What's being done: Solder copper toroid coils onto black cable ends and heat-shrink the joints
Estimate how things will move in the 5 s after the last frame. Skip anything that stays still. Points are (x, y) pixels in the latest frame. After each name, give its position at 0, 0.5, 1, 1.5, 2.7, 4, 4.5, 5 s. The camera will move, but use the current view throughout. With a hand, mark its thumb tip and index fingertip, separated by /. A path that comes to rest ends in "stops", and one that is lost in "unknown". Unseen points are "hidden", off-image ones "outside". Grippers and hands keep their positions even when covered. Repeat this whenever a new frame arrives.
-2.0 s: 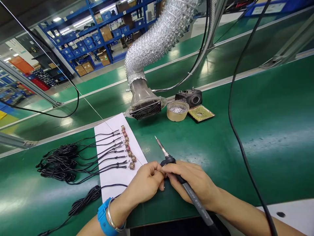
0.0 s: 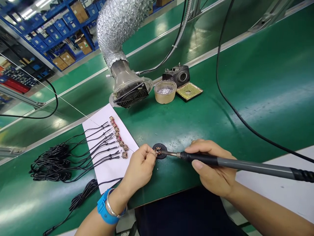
grey and black soldering iron: (228, 163) (225, 167) (223, 178) (228, 175) (173, 166) (178, 162) (224, 158) (228, 159)
bundled black cable: (85, 193) (86, 193) (86, 192) (87, 191) (85, 191) (86, 192) (91, 199) (92, 199)
left hand: (152, 154)/(154, 159) (154, 153)/(154, 160) (154, 153)/(154, 160) (154, 152)/(155, 159) (154, 156)/(154, 161) (159, 153)/(155, 157) (155, 147)/(154, 152) (154, 146)/(154, 152)
right hand: (193, 160)/(187, 153) (193, 164)/(185, 157) (192, 171)/(182, 162) (197, 170)/(187, 160) (162, 156)/(155, 157) (166, 154)/(159, 154) (194, 152)/(186, 139) (195, 153)/(189, 146)

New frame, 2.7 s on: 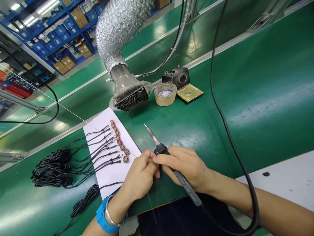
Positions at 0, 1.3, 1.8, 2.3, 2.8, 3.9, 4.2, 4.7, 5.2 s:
grey and black soldering iron: (176, 172) (181, 168) (229, 164) (232, 165) (213, 164) (223, 163) (224, 169) (227, 169) (230, 166)
bundled black cable: (86, 199) (87, 200) (92, 207) (93, 207) (91, 209) (91, 208) (92, 207) (92, 207) (90, 209)
copper toroid coil: (154, 158) (159, 153) stops
left hand: (156, 161)/(156, 166) (161, 158)/(157, 162) (157, 151)/(156, 157) (155, 151)/(155, 157) (157, 150)/(157, 156) (158, 150)/(157, 156) (158, 150)/(158, 156) (159, 151)/(158, 157) (159, 152)/(159, 160)
right hand: (164, 161)/(157, 162) (168, 159)/(161, 159) (197, 157)/(188, 144) (198, 159)/(191, 151) (183, 150)/(175, 140) (195, 160)/(187, 155) (194, 164)/(185, 158) (198, 165)/(188, 158) (199, 158)/(190, 150)

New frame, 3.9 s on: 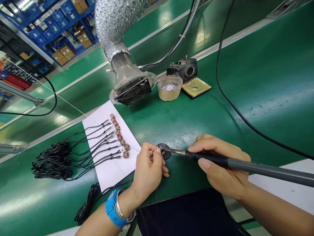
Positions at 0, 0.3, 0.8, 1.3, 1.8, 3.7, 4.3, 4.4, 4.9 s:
grey and black soldering iron: (233, 164) (234, 171) (236, 171) (238, 166) (207, 116) (207, 79) (203, 78) stops
bundled black cable: (89, 203) (90, 202) (90, 202) (88, 204) (85, 206) (87, 210) (92, 208) (92, 208) (69, 227)
copper toroid coil: (162, 151) (162, 151) (162, 151) (162, 152) (160, 152) (160, 156) (162, 159) (163, 159) (155, 142)
thin silver solder wire: (81, 111) (82, 111) (83, 112) (78, 109) (77, 104) (63, 97) (82, 105) (83, 105) (56, 97)
left hand: (159, 147)/(158, 153) (160, 147)/(159, 153) (161, 147)/(159, 153) (161, 149)/(160, 156) (160, 160)/(156, 160) (161, 166)/(156, 158) (165, 165)/(159, 160) (165, 166)/(159, 160) (149, 157)/(138, 136)
right hand: (200, 159)/(192, 154) (200, 163)/(190, 156) (204, 165)/(194, 157) (206, 158)/(197, 149) (187, 107)/(181, 98) (185, 97)/(191, 99) (164, 162)/(157, 159) (165, 163)/(160, 159) (154, 146)/(160, 141)

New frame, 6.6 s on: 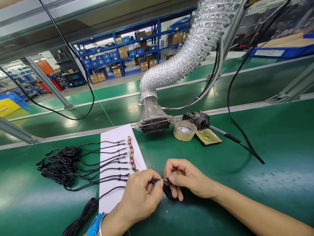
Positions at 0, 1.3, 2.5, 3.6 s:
copper toroid coil: (171, 182) hidden (180, 180) (179, 180)
left hand: (159, 182)/(160, 187) (166, 186)/(164, 193) stops
right hand: (167, 177)/(169, 179) (172, 187)/(173, 189) (174, 185)/(171, 185) (169, 184)/(173, 189)

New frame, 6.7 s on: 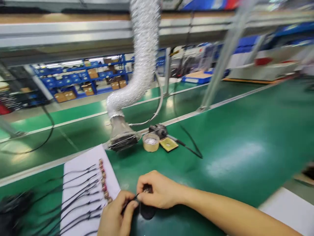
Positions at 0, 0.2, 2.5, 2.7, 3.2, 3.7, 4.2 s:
bundled black cable: (130, 201) outside outside outside outside outside outside
left hand: (135, 202)/(136, 204) (132, 201)/(134, 199) outside outside outside outside outside

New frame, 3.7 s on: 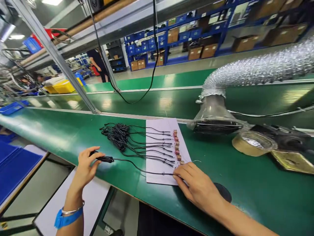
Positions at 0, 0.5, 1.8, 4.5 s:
bundled black cable: (102, 158) (114, 152) stops
yellow heat gun: (108, 2) (108, 2) (108, 2) (279, 93)
left hand: (100, 159)/(104, 156) (115, 156)/(119, 151) (163, 162)/(163, 159) (159, 132)/(159, 133)
right hand: (177, 175)/(175, 177) (172, 171)/(170, 173) (173, 161)/(172, 163) (254, 100)/(260, 81)

